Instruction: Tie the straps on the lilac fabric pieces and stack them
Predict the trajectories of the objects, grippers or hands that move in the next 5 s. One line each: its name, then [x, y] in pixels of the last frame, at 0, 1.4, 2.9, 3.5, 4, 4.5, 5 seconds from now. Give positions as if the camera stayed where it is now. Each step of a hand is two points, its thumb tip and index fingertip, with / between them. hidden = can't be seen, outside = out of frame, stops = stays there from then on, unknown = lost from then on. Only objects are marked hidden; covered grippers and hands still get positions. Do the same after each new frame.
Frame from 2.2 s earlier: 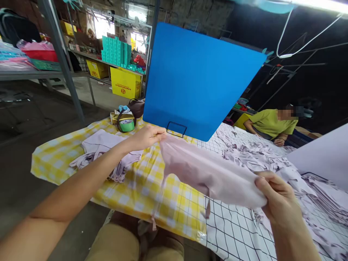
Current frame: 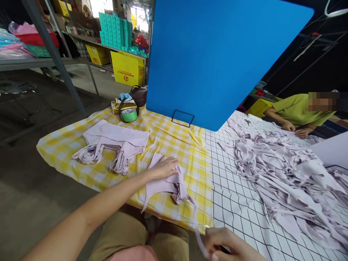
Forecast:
lilac strappy fabric top: [166, 183] [162, 201] [173, 205] [177, 207] [234, 238] [201, 214] [190, 195]
left hand: [178, 173]/[181, 164] [156, 206]/[154, 203] [183, 190]/[179, 191] [177, 170]/[172, 166] [126, 179]/[123, 177] [153, 190]/[144, 184] [151, 181]/[143, 172]

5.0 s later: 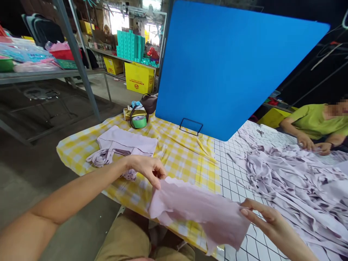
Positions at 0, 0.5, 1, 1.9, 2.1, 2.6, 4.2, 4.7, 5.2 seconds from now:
lilac strappy fabric top: [198, 209] [186, 191] [183, 178] [186, 181] stops
left hand: [160, 190]/[151, 181] [168, 164]/[170, 163] [163, 167]/[163, 159] [167, 174]/[171, 164] [173, 169]/[175, 158] [172, 178]/[172, 163] [213, 223]/[215, 200] [231, 226]/[226, 235] [202, 199]/[201, 202]
right hand: [241, 210]/[242, 218] [213, 183]/[216, 190] [202, 185]/[202, 176] [208, 190]/[208, 181] [203, 181]/[205, 174] [210, 195]/[213, 186] unknown

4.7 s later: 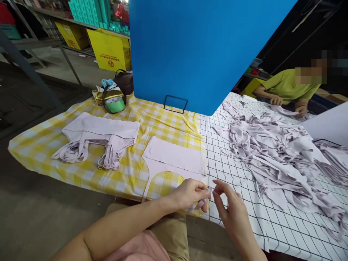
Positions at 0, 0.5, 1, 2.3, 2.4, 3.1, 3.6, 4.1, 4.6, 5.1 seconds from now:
left hand: [214, 193]/[210, 201] [190, 173]/[189, 176] [185, 167]/[187, 167] [188, 166]/[188, 166] [188, 166]/[188, 166] [185, 165]/[187, 167] [186, 170]/[187, 167] [162, 159]/[168, 151] [160, 176]/[162, 158] [160, 176]/[163, 159]
right hand: [215, 192]/[211, 184] [209, 183]/[203, 181] [197, 171]/[192, 170] [195, 166]/[189, 166] [195, 166]/[189, 166] [191, 165]/[185, 166] [196, 178]/[191, 172] [178, 229]/[175, 222] [148, 227]/[145, 230] [196, 199]/[195, 196]

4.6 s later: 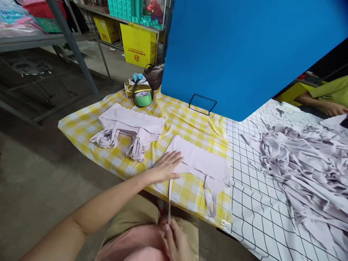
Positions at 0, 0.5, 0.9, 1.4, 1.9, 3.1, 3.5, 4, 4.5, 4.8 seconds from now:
lilac strappy fabric top: [198, 165] [197, 163] [197, 160] [198, 161] [199, 160] [200, 157] [200, 157] [201, 157] [200, 164] [199, 163]
left hand: [180, 176]/[183, 158] [181, 176]/[185, 160] [209, 184]/[205, 189] [199, 176]/[191, 183] [197, 182]/[188, 183] [188, 159]/[186, 159] [187, 158]/[186, 159] [186, 158]/[186, 160] [180, 166]/[186, 161] [180, 173]/[186, 162]
right hand: [166, 223]/[161, 225] [227, 211]/[223, 207] [209, 181]/[204, 179] [198, 179]/[192, 182] [196, 176]/[189, 170] [194, 163]/[189, 160] [194, 164]/[188, 160] [191, 159]/[187, 159] [186, 168]/[188, 164] [183, 173]/[190, 169]

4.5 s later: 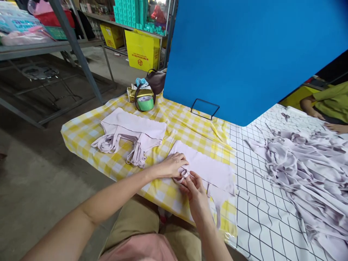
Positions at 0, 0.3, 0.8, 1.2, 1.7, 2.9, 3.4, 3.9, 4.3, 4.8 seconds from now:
lilac strappy fabric top: [202, 171] [200, 170] [199, 169] [197, 167] [194, 166] [189, 161] [185, 160] [190, 162] [205, 140] [186, 181]
left hand: [181, 173]/[188, 168] [181, 180]/[187, 169] [176, 184]/[188, 168] [173, 174]/[189, 168] [175, 148]/[176, 143] [189, 144]/[183, 144] [182, 141]/[180, 142] [185, 140]/[180, 138] [190, 119]/[185, 119] [154, 178]/[158, 182]
right hand: [188, 176]/[190, 171] [185, 180]/[192, 176] [183, 189]/[181, 184] [171, 215]/[178, 196] [234, 187]/[230, 182] [235, 169]/[236, 162] [223, 166]/[223, 162] [227, 167]/[227, 166] [265, 158]/[261, 158] [226, 212]/[219, 214]

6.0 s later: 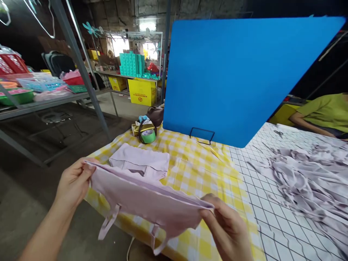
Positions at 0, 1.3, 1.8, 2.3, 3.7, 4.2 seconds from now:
lilac strappy fabric top: [148, 201] [135, 160] stops
lilac strappy fabric top: hidden hidden outside [296, 212] outside outside
right hand: [202, 210]/[197, 215] [175, 168]/[178, 161] [322, 216]/[334, 221] [244, 199]/[239, 200] [303, 257]/outside outside

